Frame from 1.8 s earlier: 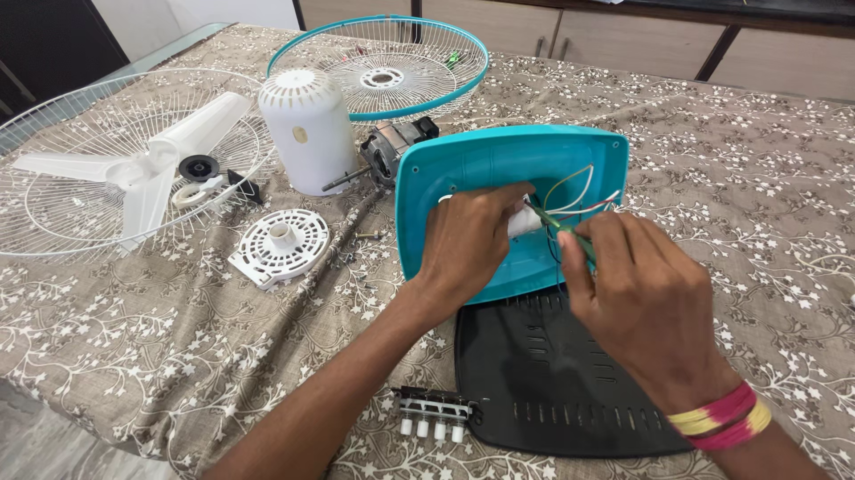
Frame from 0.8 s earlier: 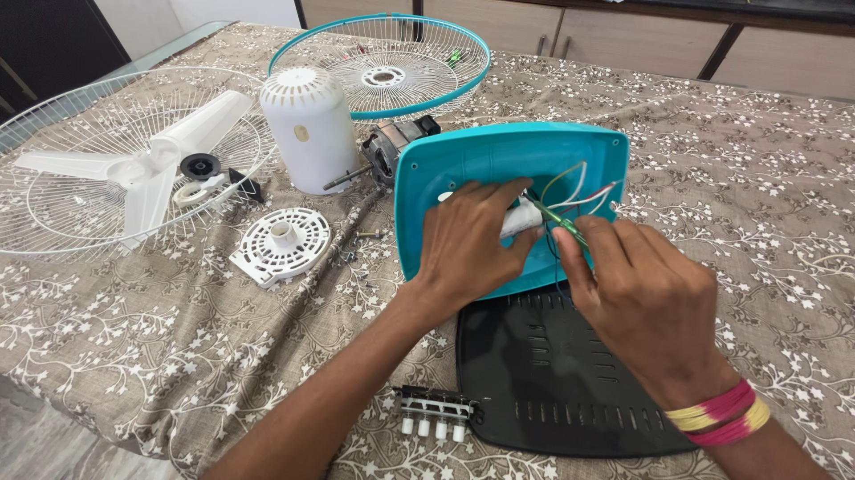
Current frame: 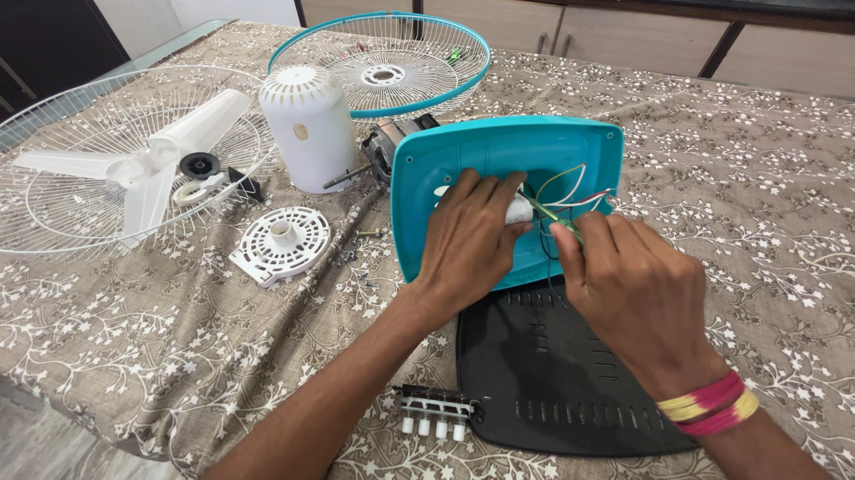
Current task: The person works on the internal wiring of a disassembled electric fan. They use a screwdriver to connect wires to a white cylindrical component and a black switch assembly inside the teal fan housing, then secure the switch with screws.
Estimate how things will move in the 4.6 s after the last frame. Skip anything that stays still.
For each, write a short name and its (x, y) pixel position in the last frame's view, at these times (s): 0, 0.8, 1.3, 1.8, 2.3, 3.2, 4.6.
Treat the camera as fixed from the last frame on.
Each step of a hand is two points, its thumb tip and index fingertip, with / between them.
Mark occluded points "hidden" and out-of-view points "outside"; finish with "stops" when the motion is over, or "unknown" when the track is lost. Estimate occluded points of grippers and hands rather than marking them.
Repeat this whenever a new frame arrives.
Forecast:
green screwdriver: (562, 224) (550, 216) (545, 220) (551, 226) (542, 209) (558, 208) (556, 202)
left hand: (525, 230)/(521, 177) (524, 228)/(520, 174) (521, 225)/(519, 173) (520, 224)/(520, 174) (522, 227)/(518, 176) (450, 206)/(453, 158) (440, 209)/(461, 165)
right hand: (557, 230)/(590, 242) (554, 232)/(580, 242) (544, 238)/(565, 232) (545, 236)/(569, 223) (550, 216)/(566, 222) (562, 230)/(571, 208) (569, 196)/(561, 216)

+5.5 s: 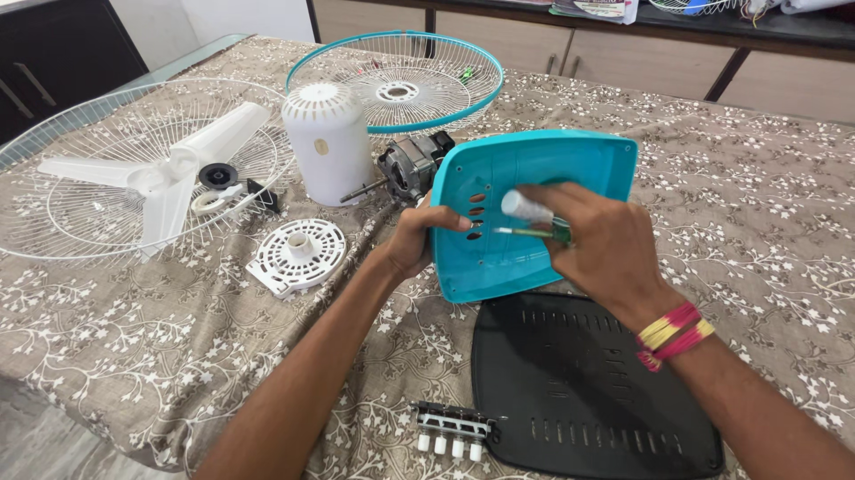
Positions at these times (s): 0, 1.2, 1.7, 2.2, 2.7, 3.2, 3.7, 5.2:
teal fan base housing: (530, 211) (535, 213) (536, 214) (538, 217) (534, 216) (535, 216) (548, 226) (560, 239)
green screwdriver: (548, 233) (585, 210) (580, 211) (579, 215) (576, 217) (561, 238) (559, 254) (613, 401)
white cylindrical capacitor: (528, 208) (548, 222) (548, 222) (548, 222) (548, 222) (537, 216) (541, 235) (562, 253)
left hand: (459, 224)/(483, 180) (466, 230)/(494, 200) (466, 233)/(495, 199) (461, 234)/(492, 191) (461, 233)/(489, 186) (467, 230)/(492, 197) (459, 235)/(496, 209) (545, 282)/(548, 275)
right hand: (548, 233)/(523, 191) (593, 227)/(593, 203) (591, 228)/(591, 210) (585, 233)/(589, 216) (583, 211)/(568, 221) (548, 244)/(550, 202) (558, 264)/(535, 215) (620, 330)/(641, 291)

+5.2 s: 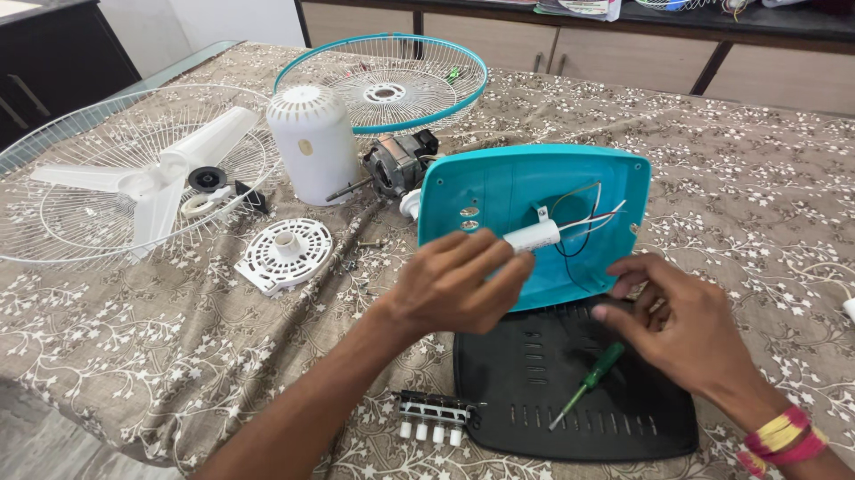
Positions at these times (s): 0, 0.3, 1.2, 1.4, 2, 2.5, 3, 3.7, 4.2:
thin black wires: (568, 264) (568, 264) (556, 268) (543, 287) (541, 263) (568, 269) (565, 284) (563, 293) (566, 291)
left hand: (517, 267)/(519, 260) (524, 292)/(536, 276) (533, 290)/(559, 256) (535, 303)/(564, 263) (558, 306)/(555, 287) (559, 288)/(561, 278) (561, 299)/(560, 293) (550, 302)/(548, 290) (542, 305)/(554, 290)
right hand: (593, 312)/(613, 275) (576, 297)/(599, 245) (593, 299)/(573, 285) (572, 321)/(555, 302) (651, 230)/(663, 221) (604, 283)/(596, 264) (595, 299)/(588, 281) (589, 315)/(608, 271) (581, 304)/(588, 309)

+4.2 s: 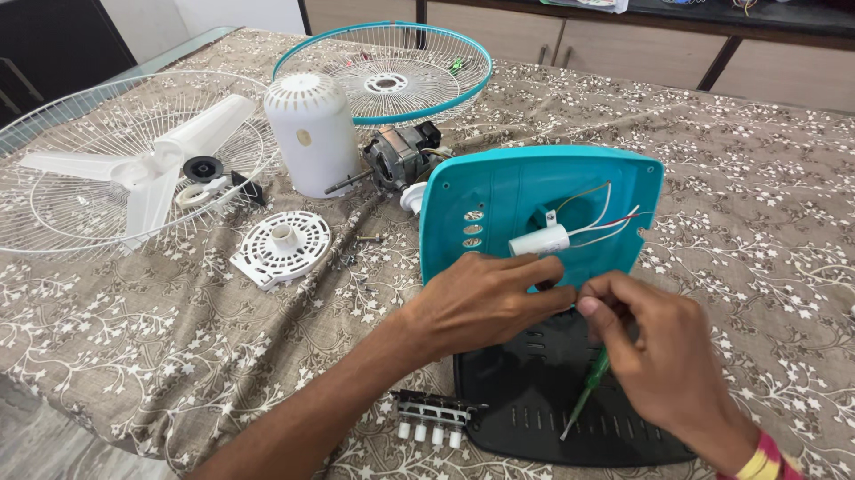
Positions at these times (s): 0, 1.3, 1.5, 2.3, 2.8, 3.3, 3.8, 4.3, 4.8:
thin black wires: (577, 296) (574, 278) (573, 276) (574, 296) (575, 296) (571, 304) (567, 301) (558, 293) (566, 281)
left hand: (549, 308)/(562, 294) (551, 284)/(562, 253) (544, 279)/(558, 238) (557, 297)/(567, 288) (552, 293)/(562, 284) (556, 307)/(557, 299) (551, 298)/(553, 287) (553, 278)/(552, 265) (564, 287)/(560, 278)
right hand: (589, 308)/(595, 313) (634, 271)/(605, 307) (594, 298)/(601, 280) (583, 291)/(593, 286) (595, 302)/(609, 271) (585, 302)/(592, 296) (630, 281)/(604, 311) (552, 304)/(568, 264) (556, 280)/(558, 265)

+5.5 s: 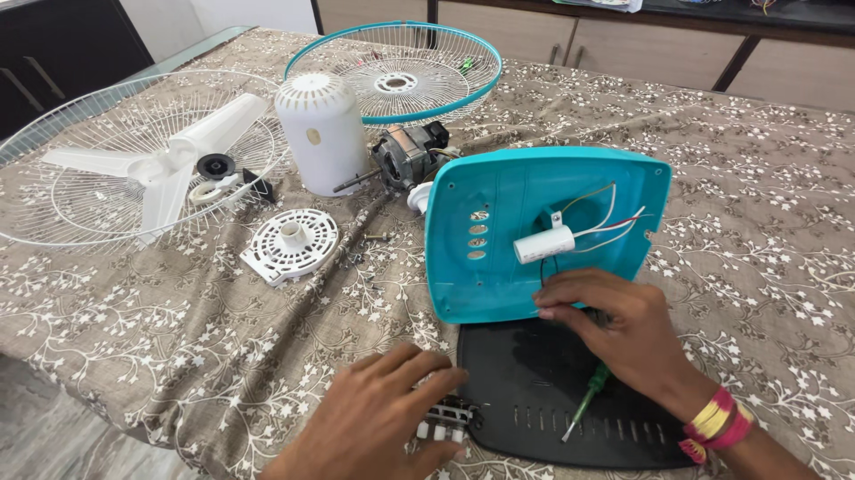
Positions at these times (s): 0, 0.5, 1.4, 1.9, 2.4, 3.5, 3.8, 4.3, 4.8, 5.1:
black switch assembly with white buttons: (445, 415) (448, 348) (518, 279) (505, 289) (513, 299) (510, 292) (514, 287) (518, 282) (525, 298) (522, 298)
left hand: (462, 447)/(458, 373) (480, 387)/(466, 321) (538, 300)/(503, 240) (494, 279)/(522, 251) (515, 286)/(536, 274) (527, 296)/(514, 264) (530, 298)/(523, 261) (530, 298)/(524, 271) (531, 320)/(530, 270) (534, 312)/(527, 273)
right hand: (553, 313)/(545, 299) (569, 299)/(563, 286) (578, 273)/(572, 267) (559, 293)/(558, 280) (559, 292)/(558, 282) (553, 298)/(547, 289) (550, 301)/(547, 291) (550, 301)/(548, 286) (530, 319)/(559, 293) (544, 304)/(552, 292)

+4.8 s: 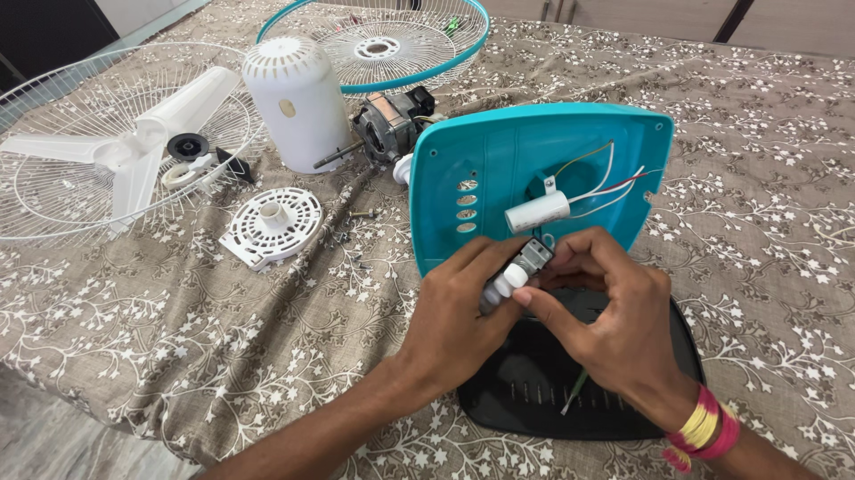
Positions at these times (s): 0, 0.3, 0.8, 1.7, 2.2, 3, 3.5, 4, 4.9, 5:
thin black wires: (546, 240) (542, 237) (541, 234) (539, 241) (539, 241) (541, 241) (543, 238) (548, 252) (549, 239) (555, 261)
left hand: (524, 293)/(522, 240) (527, 285)/(519, 243) (532, 283)/(518, 245) (528, 276)/(505, 241) (519, 278)/(515, 261) (527, 283)/(514, 259) (532, 295)/(511, 252) (525, 283)/(506, 246) (522, 300)/(513, 248) (519, 285)/(505, 240)
right hand: (523, 293)/(553, 264) (538, 276)/(546, 263) (552, 264)/(551, 264) (558, 261)/(555, 248) (535, 274)/(543, 264) (541, 276)/(542, 263) (546, 281)/(551, 272) (536, 280)/(540, 263) (553, 287)/(534, 281) (558, 298)/(553, 259)

